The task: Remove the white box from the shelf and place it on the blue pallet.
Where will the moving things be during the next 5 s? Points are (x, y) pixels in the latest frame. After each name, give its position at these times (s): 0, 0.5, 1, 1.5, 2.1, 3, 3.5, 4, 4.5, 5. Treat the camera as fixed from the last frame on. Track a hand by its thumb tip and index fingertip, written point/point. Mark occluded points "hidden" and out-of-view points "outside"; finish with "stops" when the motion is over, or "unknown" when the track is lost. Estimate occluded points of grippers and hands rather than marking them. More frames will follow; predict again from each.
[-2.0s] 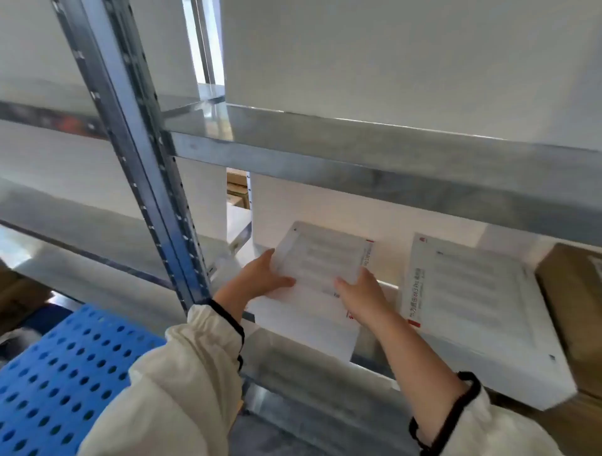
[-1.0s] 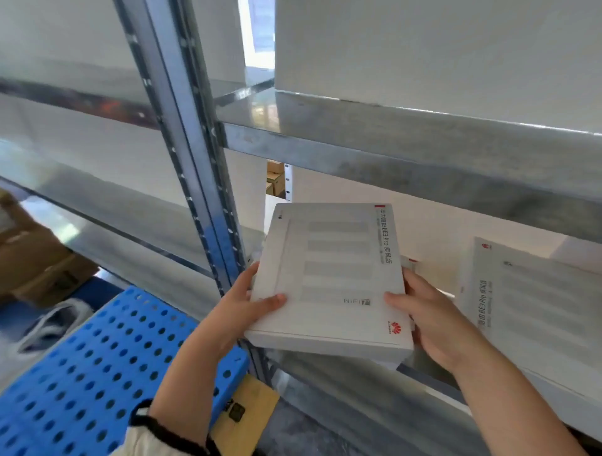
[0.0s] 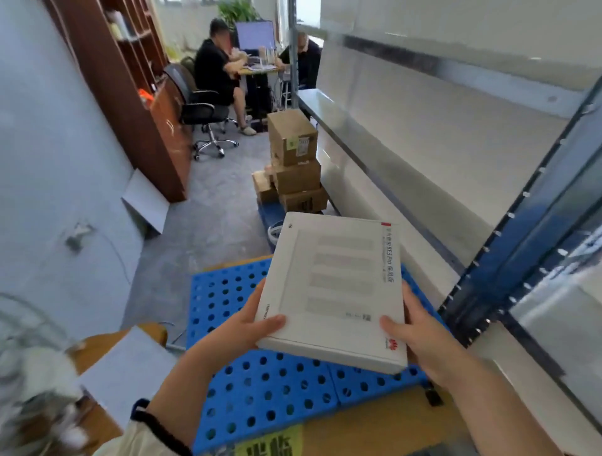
white Huawei router box: (336, 287) (202, 276) (229, 279) stops
white Huawei router box: outside outside outside outside outside outside outside outside outside (522, 372)
left hand: (287, 314)/(273, 273) (163, 310)/(150, 285) (202, 308)/(189, 287) (208, 304)/(187, 283) (246, 273)/(231, 242) outside outside outside outside (476, 365)/(421, 303)
right hand: (376, 319)/(384, 274) (231, 287)/(232, 253) (254, 288)/(253, 256) (261, 286)/(265, 259) (313, 267)/(325, 240) outside outside outside outside (525, 402)/(576, 382)

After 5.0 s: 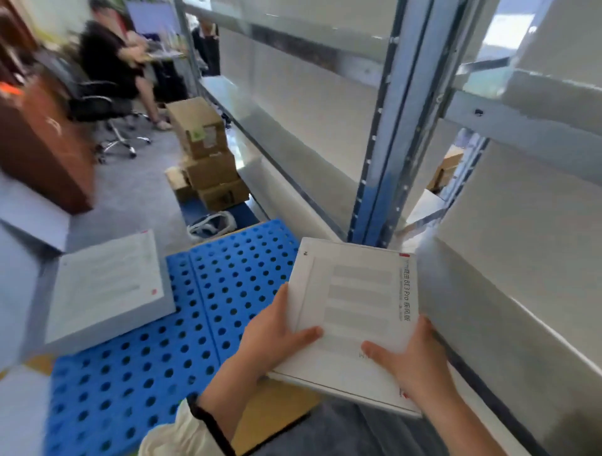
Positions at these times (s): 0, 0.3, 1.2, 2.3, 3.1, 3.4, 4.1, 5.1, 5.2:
white Huawei router box: (353, 320) (234, 278) (203, 249) (209, 257) (212, 255) (215, 259) (223, 254) stops
left hand: (323, 323)/(284, 275) (206, 287)/(170, 260) (177, 255)/(149, 252) (179, 263)/(150, 254) (96, 293)/(57, 299) (97, 298)/(58, 302) (145, 253)/(115, 230) (544, 338)/(527, 275) outside/(595, 292)
right hand: (362, 345)/(405, 318) (241, 297)/(275, 266) (212, 248)/(224, 228) (215, 256)/(228, 235) (226, 248)/(229, 234) (228, 251)/(232, 236) (221, 241)/(231, 223) (586, 352)/outside outside

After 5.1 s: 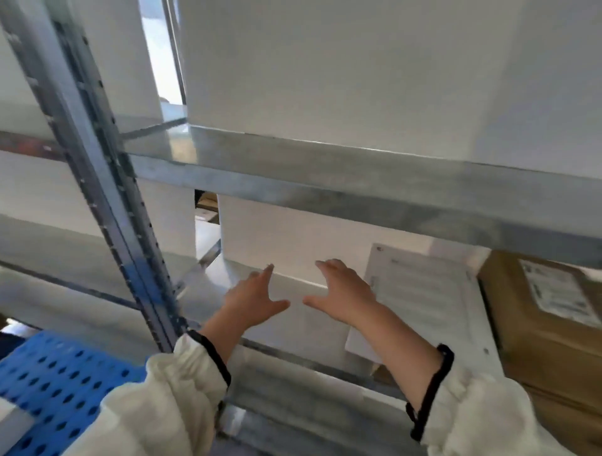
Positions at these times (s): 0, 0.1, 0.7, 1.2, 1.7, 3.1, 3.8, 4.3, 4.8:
white Huawei router box: (428, 306) (428, 306) (422, 308) (403, 297) (282, 287) outside outside outside outside
left hand: (291, 298)/(270, 261) (321, 290)/(304, 252) (398, 287)/(375, 256) (381, 281)/(360, 267) (258, 288)/(237, 267) unknown
right hand: (302, 295)/(316, 255) (338, 290)/(356, 254) (439, 316)/(459, 307) (405, 292)/(452, 292) (296, 300)/(325, 290) outside outside outside outside

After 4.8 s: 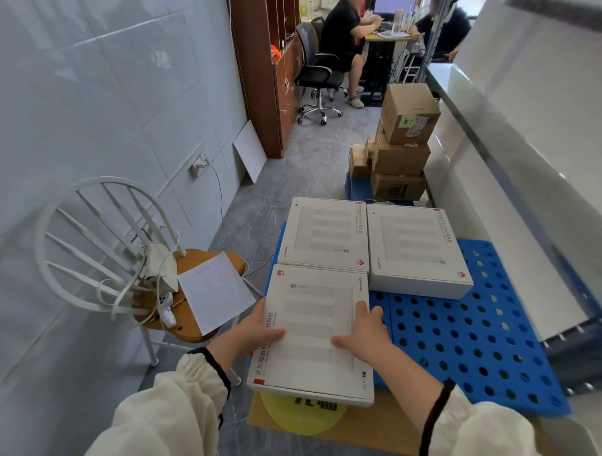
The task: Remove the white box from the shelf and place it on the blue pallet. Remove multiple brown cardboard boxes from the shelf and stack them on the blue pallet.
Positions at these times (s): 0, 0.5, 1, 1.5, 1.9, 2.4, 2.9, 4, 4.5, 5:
white Huawei router box: (417, 246) (417, 246) (417, 246) (417, 246) (414, 245) (411, 242) (400, 239) stops
white Huawei router box: (314, 329) (312, 330) (318, 332) (331, 346) stops
left hand: (285, 332)/(269, 297) (284, 326)/(275, 294) (284, 332)/(277, 302) (376, 276)/(372, 237) (386, 279)/(383, 250) (389, 277)/(384, 239) (487, 312)/(514, 259) unknown
right hand: (330, 335)/(354, 307) (345, 326)/(359, 306) (346, 327)/(359, 307) (425, 289)/(448, 269) (445, 277)/(454, 262) (442, 276)/(453, 261) (552, 325)/(594, 295) unknown

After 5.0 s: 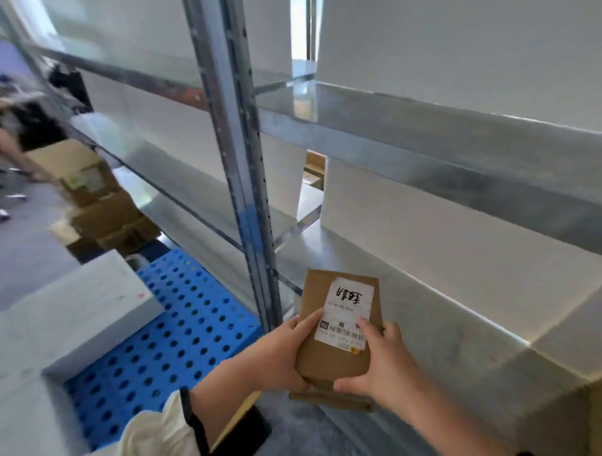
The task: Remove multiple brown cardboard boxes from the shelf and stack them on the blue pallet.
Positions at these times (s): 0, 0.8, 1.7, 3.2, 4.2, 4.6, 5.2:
small brown cardboard box with white label: (339, 329) (158, 250) (155, 256) stops
left hand: (316, 382)/(323, 300) (145, 284)/(132, 234) (164, 278)/(137, 250) (261, 324)/(274, 258) outside outside (525, 420)/(556, 323)
right hand: (327, 381)/(359, 309) (147, 275)/(161, 228) (166, 267)/(160, 238) (282, 319)/(304, 256) outside outside outside

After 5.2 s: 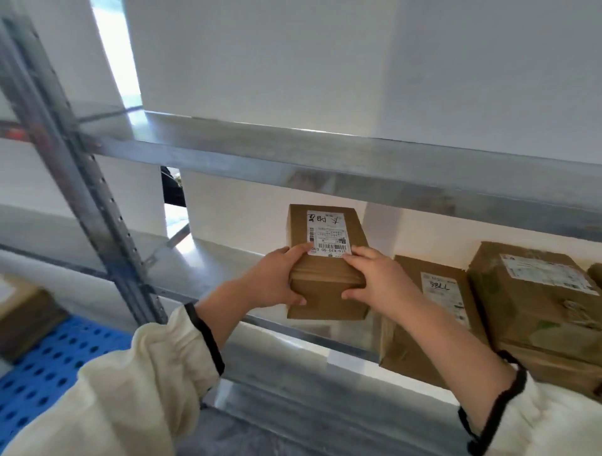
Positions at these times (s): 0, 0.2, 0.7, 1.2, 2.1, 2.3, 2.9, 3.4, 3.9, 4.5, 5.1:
brown cardboard box with barcode label: (326, 259) (232, 270) outside outside outside outside outside outside hidden hidden hidden
brown cardboard box marked 7786: (435, 315) (435, 315) (435, 315) (435, 315) (435, 315) (435, 315) (435, 315) (435, 315) (435, 315) (422, 316) (413, 314)
left hand: (308, 301)/(314, 240) (237, 312)/(240, 248) outside outside outside outside outside (105, 367)/(96, 300) (380, 321)/(388, 258) (408, 344)/(421, 293) (392, 343)/(409, 286)
right hand: (337, 293)/(340, 247) (266, 298)/(266, 251) outside outside outside outside outside (141, 359)/(149, 282) (420, 343)/(444, 277) (431, 353)/(447, 297) (414, 349)/(435, 295)

